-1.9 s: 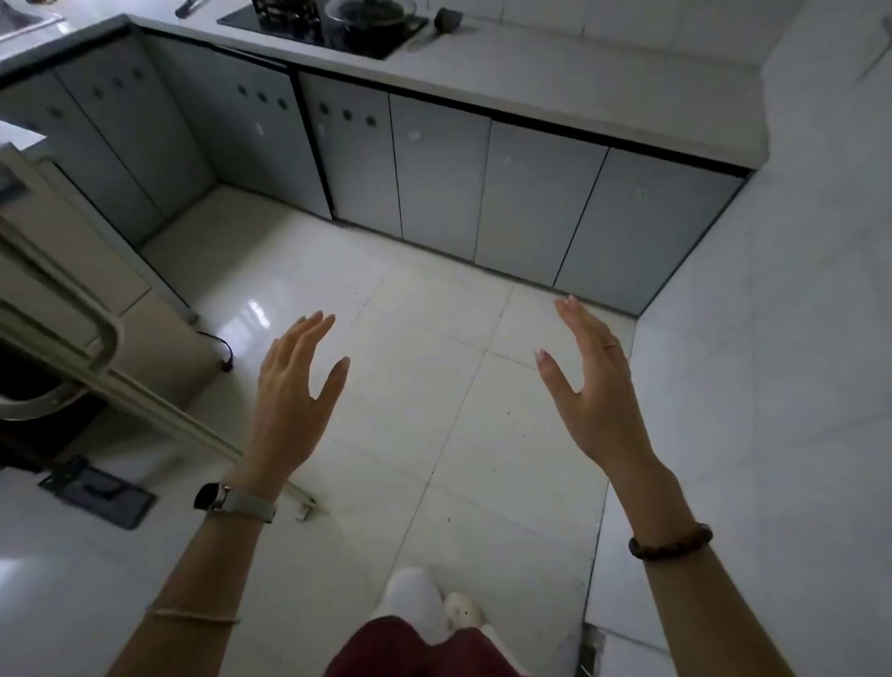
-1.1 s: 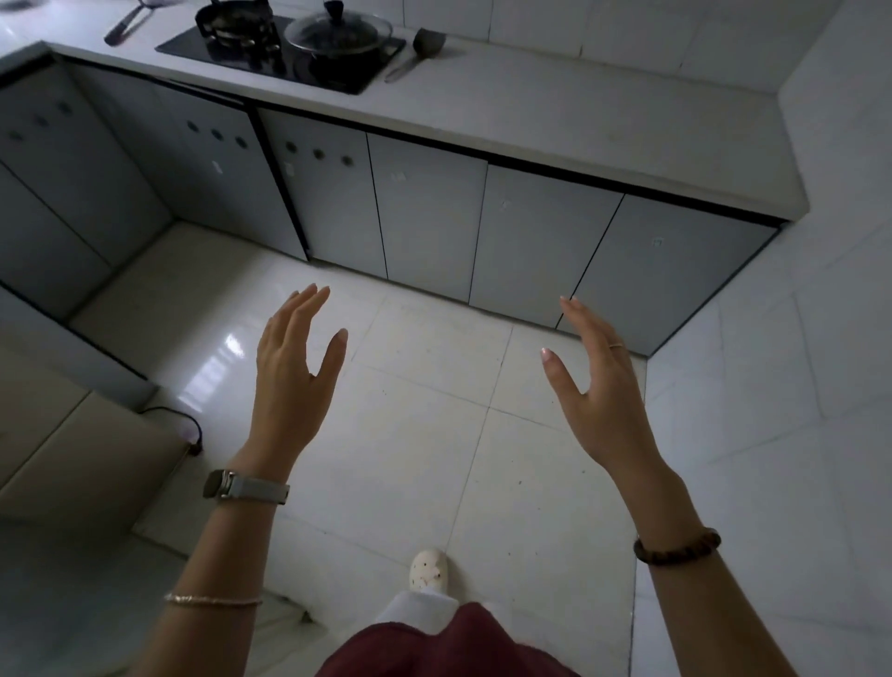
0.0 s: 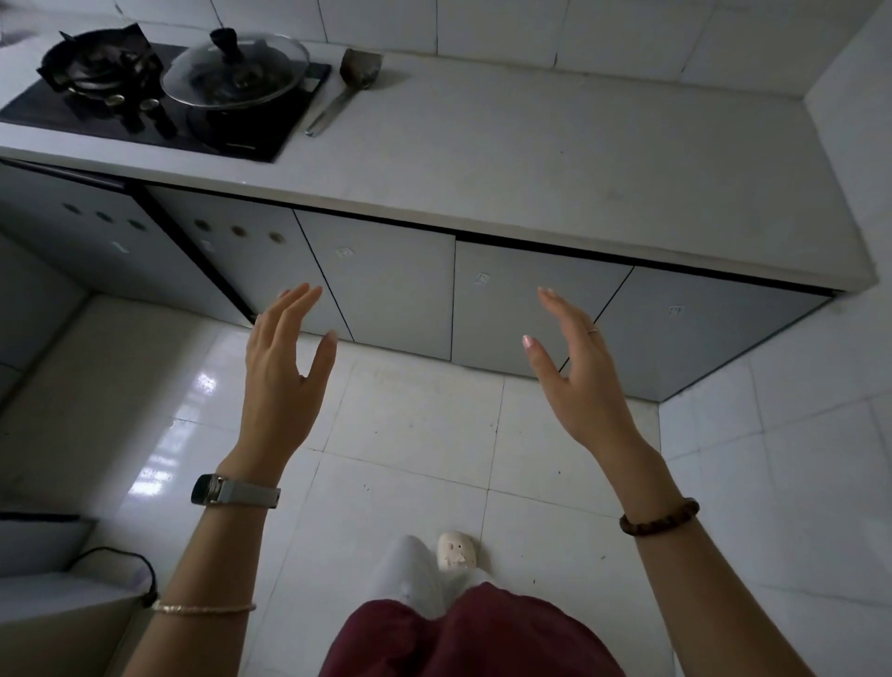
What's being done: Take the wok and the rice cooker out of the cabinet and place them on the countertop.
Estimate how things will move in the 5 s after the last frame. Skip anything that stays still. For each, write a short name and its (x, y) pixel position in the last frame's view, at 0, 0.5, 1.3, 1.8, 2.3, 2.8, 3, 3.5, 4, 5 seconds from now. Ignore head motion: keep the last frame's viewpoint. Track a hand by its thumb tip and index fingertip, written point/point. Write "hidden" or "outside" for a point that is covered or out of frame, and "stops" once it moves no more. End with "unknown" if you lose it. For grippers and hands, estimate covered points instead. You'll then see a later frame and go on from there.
grey cabinet door with black frame: (527, 310) (527, 310) (527, 310) (531, 313) (540, 330) (565, 356) (581, 367) (605, 380) stops
left hand: (329, 335)/(315, 292) (367, 219)/(363, 189) (404, 195)/(407, 176) (403, 196)/(406, 175) (422, 233)/(426, 211) (498, 308)/(503, 282) (534, 335)/(540, 309) (593, 340)/(597, 316) (508, 279)/(513, 271) (403, 227)/(417, 231)
right hand: (530, 338)/(542, 291) (505, 235)/(518, 213) (509, 240)/(489, 244) (505, 236)/(488, 241) (519, 282)/(492, 285) (591, 359)/(559, 361) (644, 372)/(600, 383) (713, 381)/(666, 391) (633, 303)/(636, 289) (503, 176)/(511, 167)

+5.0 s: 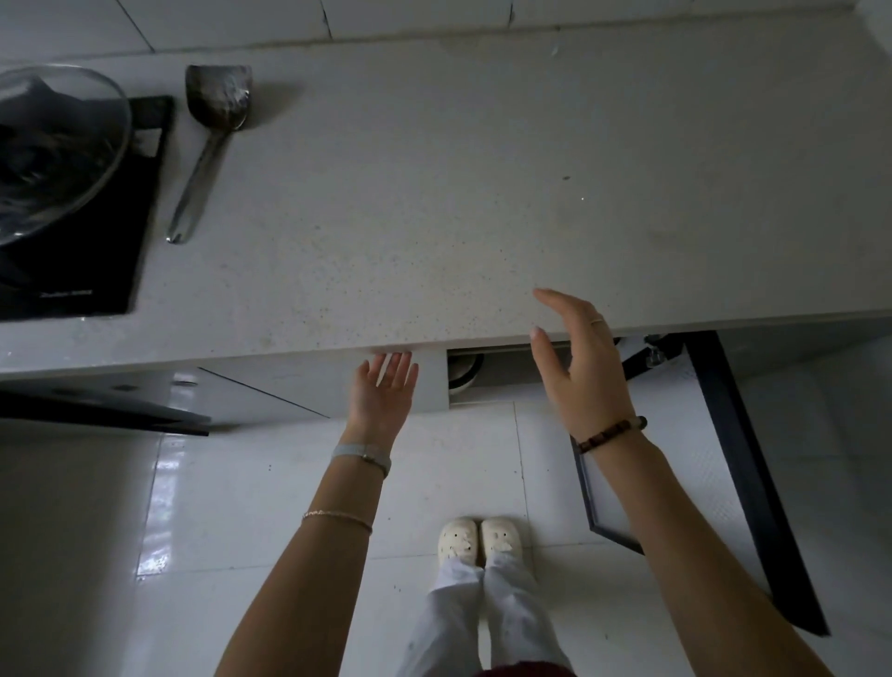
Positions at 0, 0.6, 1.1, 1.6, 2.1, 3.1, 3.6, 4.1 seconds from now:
grey cabinet door with black frame: (348, 384) (346, 386) (324, 412) (298, 449) (225, 485) stops
left hand: (369, 365)/(389, 355) (377, 362)/(397, 350) (342, 452)/(379, 439) (261, 534)/(303, 535) (66, 598)/(119, 607) (168, 563)/(136, 528) (336, 464)/(319, 434) (394, 396)/(385, 376)
right hand: (537, 326)/(538, 292) (575, 333)/(574, 298) (500, 391)/(491, 350) (339, 469)/(325, 427) (149, 556)/(136, 514) (365, 483)/(359, 434) (496, 416)/(495, 382) (488, 381)/(492, 358)

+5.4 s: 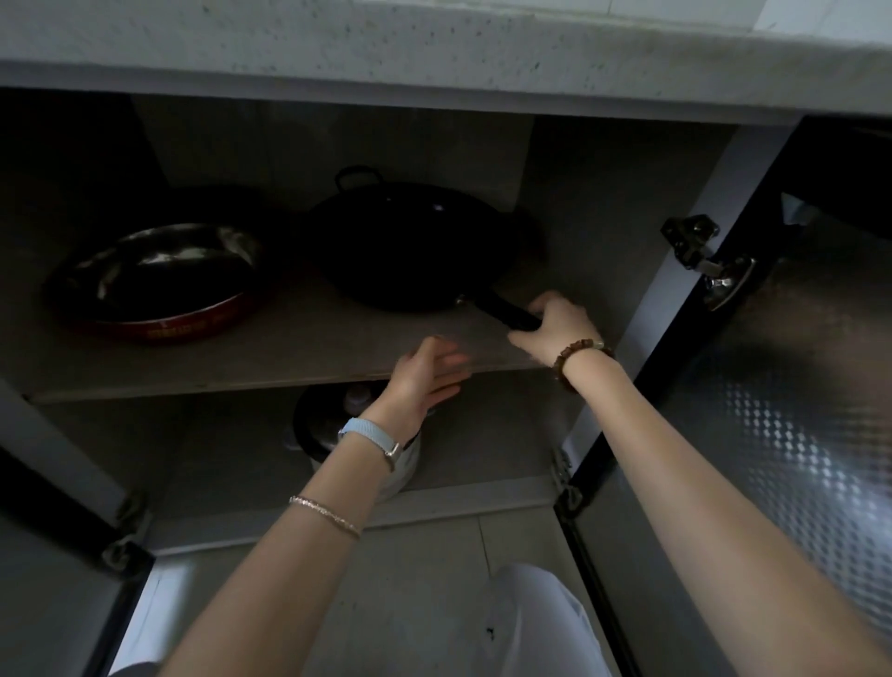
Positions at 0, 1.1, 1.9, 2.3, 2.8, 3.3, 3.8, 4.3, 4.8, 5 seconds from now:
black wok: (411, 247) (380, 261) (1, 61) hidden hidden hidden outside outside outside outside
left hand: (438, 344)/(461, 348) (495, 369)/(494, 377) unknown
right hand: (511, 335)/(528, 309) (482, 412)/(488, 418) unknown

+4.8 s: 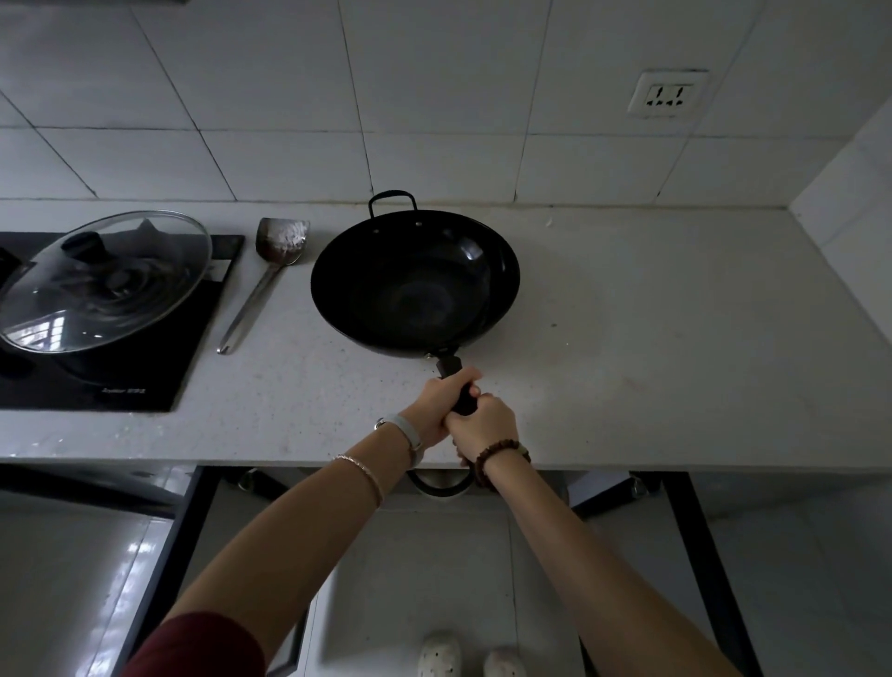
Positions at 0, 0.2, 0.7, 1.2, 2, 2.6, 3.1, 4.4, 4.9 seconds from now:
left hand: (480, 378)/(473, 389) (481, 377)/(480, 386) (489, 405)/(492, 405) (553, 376)/(547, 370) (441, 448)/(445, 438) (329, 559)/(337, 548) (367, 520)/(373, 509) unknown
right hand: (452, 413)/(457, 412) (455, 412)/(460, 416) (492, 434)/(506, 412) (567, 391)/(578, 374) (572, 435)/(579, 404) (488, 520)/(484, 501) (490, 494)/(482, 489) (485, 460)/(484, 454) (487, 464)/(484, 459)

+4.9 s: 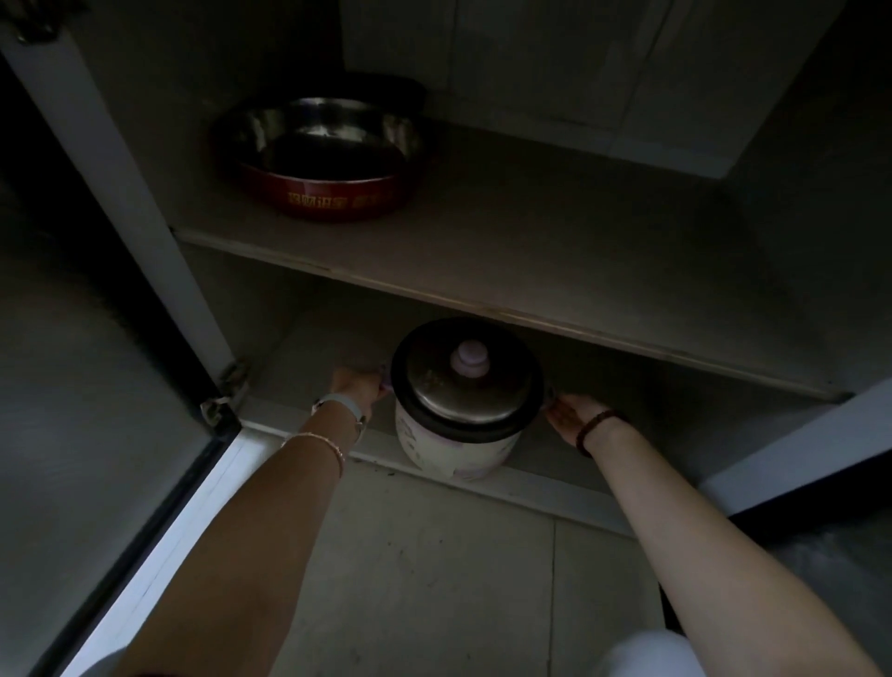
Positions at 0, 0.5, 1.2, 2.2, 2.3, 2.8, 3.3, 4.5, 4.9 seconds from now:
white and purple rice cooker: (464, 396) (443, 422) (322, 435) hidden hidden hidden hidden outside outside
left hand: (383, 375)/(388, 377) (350, 395)/(352, 392) outside unknown
right hand: (558, 397)/(548, 394) (551, 429)/(542, 435) (727, 505)/(652, 487) unknown

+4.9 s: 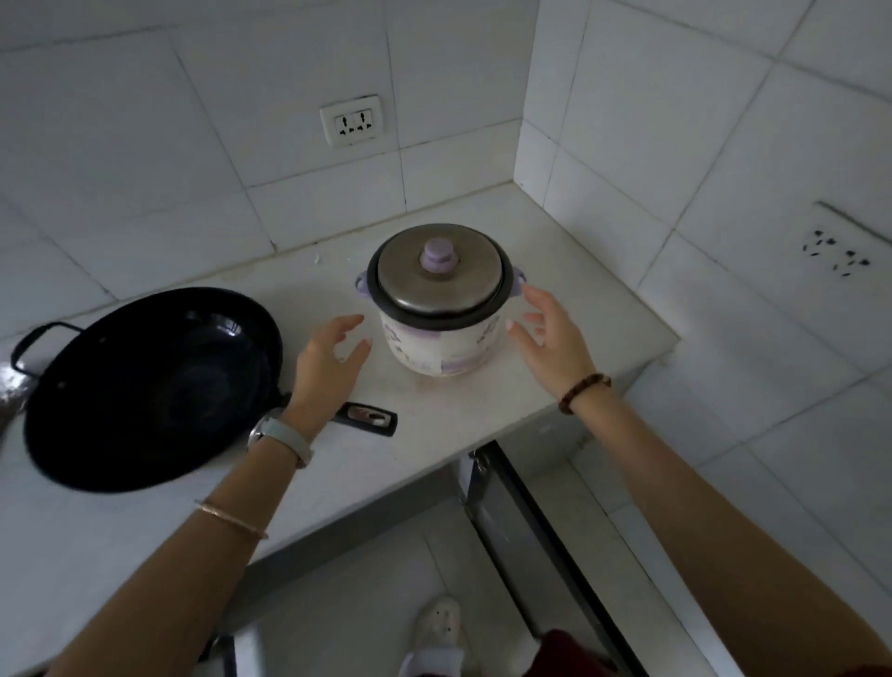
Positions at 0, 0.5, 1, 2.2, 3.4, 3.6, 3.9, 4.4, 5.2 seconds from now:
grey cabinet door with black frame: (546, 565) (546, 565) (546, 565) (508, 556) (432, 505) (427, 493) stops
left hand: (365, 341)/(359, 319) (378, 546)/(360, 504) (418, 631)/(403, 586) (397, 668)/(393, 628) outside outside outside outside outside
right hand: (511, 320)/(524, 286) (530, 495)/(532, 441) (563, 589)/(564, 546) (532, 639)/(545, 652) (344, 580)/(346, 554) (333, 558)/(336, 536) (324, 550)/(328, 523) (272, 625)/(273, 570) outside

